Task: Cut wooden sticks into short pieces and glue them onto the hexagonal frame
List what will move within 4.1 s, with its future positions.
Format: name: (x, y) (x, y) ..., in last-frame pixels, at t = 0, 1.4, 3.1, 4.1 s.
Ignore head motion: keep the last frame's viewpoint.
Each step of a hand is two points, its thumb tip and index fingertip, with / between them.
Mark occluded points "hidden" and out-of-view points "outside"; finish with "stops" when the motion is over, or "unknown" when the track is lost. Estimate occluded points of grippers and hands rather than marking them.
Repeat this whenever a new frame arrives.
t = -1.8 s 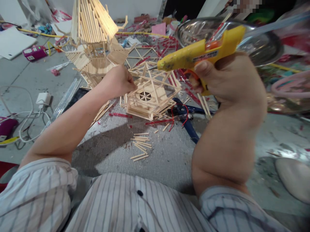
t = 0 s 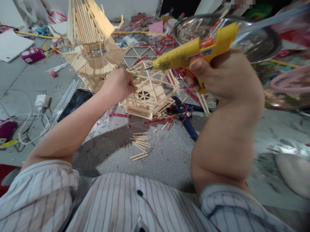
left hand: (132, 88)/(129, 91) (127, 105)/(123, 86) (113, 92)/(117, 88) (130, 90)/(127, 85)

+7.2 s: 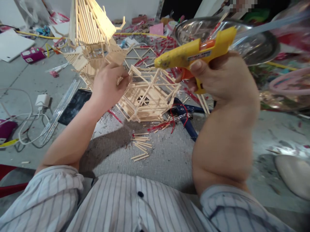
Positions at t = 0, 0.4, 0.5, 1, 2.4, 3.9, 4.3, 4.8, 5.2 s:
yellow hot glue gun: (196, 52) (193, 55) (193, 55) (192, 57) (183, 60) stops
left hand: (130, 76)/(126, 83) (135, 88)/(123, 103) (136, 91)/(125, 105) (135, 99)/(123, 110) (135, 124)/(132, 119) (129, 128)/(127, 128) (127, 129)/(128, 130) (132, 132)/(132, 134) (137, 138)/(140, 139)
right hand: (190, 62)/(186, 68) (186, 65)/(185, 68) (186, 66)/(185, 68) (186, 66)/(182, 73) (177, 70)/(176, 74) (171, 69)/(175, 73) (172, 68)/(176, 73) (173, 68)/(178, 72) (178, 68)/(176, 74)

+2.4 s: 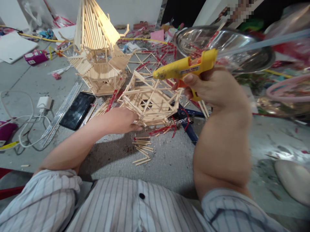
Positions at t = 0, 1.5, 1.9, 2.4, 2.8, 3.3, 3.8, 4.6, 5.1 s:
yellow hot glue gun: (187, 68) (189, 67) (189, 66) (189, 67) (187, 67) (188, 67) (189, 66) stops
left hand: (138, 127)/(134, 122) (131, 131)/(129, 131) (129, 132)/(129, 133) (134, 136)/(134, 137) (139, 141)/(142, 142) (140, 144)/(138, 146) (140, 148)/(138, 150) (137, 141)/(135, 145) (128, 104)/(124, 112)
right hand: (181, 77)/(179, 79) (174, 75)/(177, 79) (176, 74)/(178, 78) (177, 75)/(181, 78) (182, 75)/(179, 79) (182, 75)/(179, 79) (185, 75)/(180, 78) (188, 73)/(182, 75) (188, 73)/(182, 78)

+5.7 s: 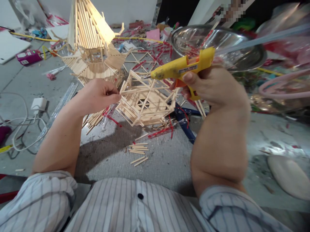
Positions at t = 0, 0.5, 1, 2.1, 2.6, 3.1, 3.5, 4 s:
yellow hot glue gun: (185, 66) (184, 67) (174, 70) (173, 68) (169, 67) (167, 67) (163, 70) (165, 68)
short wooden stick: (123, 93) (126, 91) (127, 103) (134, 112) hidden hidden hidden hidden
left hand: (120, 98)/(115, 104) (120, 93)/(114, 97) (123, 109)/(121, 113) (131, 113)/(129, 118) (124, 104)/(119, 110) (124, 106)/(120, 112) (124, 108)/(120, 115) (125, 111)/(121, 116)
right hand: (183, 74)/(178, 79) (184, 74)/(176, 78) (175, 66)/(166, 82) (172, 59)/(162, 81) (170, 60)/(160, 84) (166, 63)/(155, 84) (163, 66)/(153, 83) (168, 64)/(157, 83)

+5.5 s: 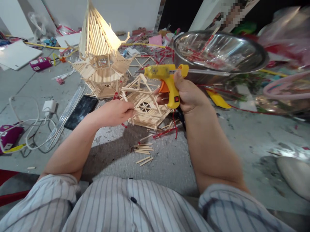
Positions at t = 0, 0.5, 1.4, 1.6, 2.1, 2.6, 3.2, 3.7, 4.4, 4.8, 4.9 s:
yellow hot glue gun: (168, 73) (166, 75) (164, 67) (161, 70) (159, 69) (190, 79) (164, 96) stops
left hand: (133, 112)/(127, 118) (132, 112)/(126, 118) (151, 117)/(140, 124) (150, 117)/(139, 124) (148, 111)/(145, 116) (123, 94)/(120, 101) (128, 95)/(122, 94) (127, 91)/(122, 92) stops
right hand: (169, 67)/(155, 83) (167, 72)/(157, 86) (175, 61)/(159, 82) (166, 65)/(155, 85) (168, 65)/(150, 86) (183, 95)/(181, 99) (159, 102)/(174, 111) (154, 98)/(169, 110) (153, 102)/(173, 109) (156, 98)/(175, 109) (154, 100)/(173, 110)

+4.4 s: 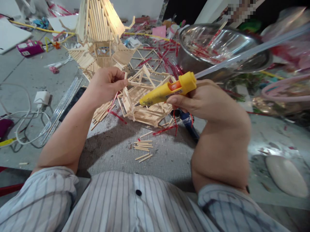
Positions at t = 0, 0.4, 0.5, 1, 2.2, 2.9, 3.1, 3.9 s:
yellow hot glue gun: (170, 91) (170, 91) (169, 92) (170, 90) (174, 85) (176, 84) (178, 83) (199, 72)
short wooden stick: (126, 77) (126, 77) (126, 77) (126, 78) (127, 78) (134, 84) (135, 84) (144, 87)
left hand: (128, 84)/(123, 86) (129, 85)/(124, 86) (129, 85)/(124, 86) (128, 86)/(124, 86) (127, 86)/(124, 89) (129, 87)/(125, 92) (131, 89)/(127, 92) (138, 91)/(132, 97)
right hand: (158, 98)/(178, 106) (164, 93)/(180, 106) (161, 95)/(178, 106) (161, 94)/(176, 103) (164, 93)/(177, 101) (164, 90)/(184, 100) (165, 90)/(183, 100) (182, 79)/(198, 90)

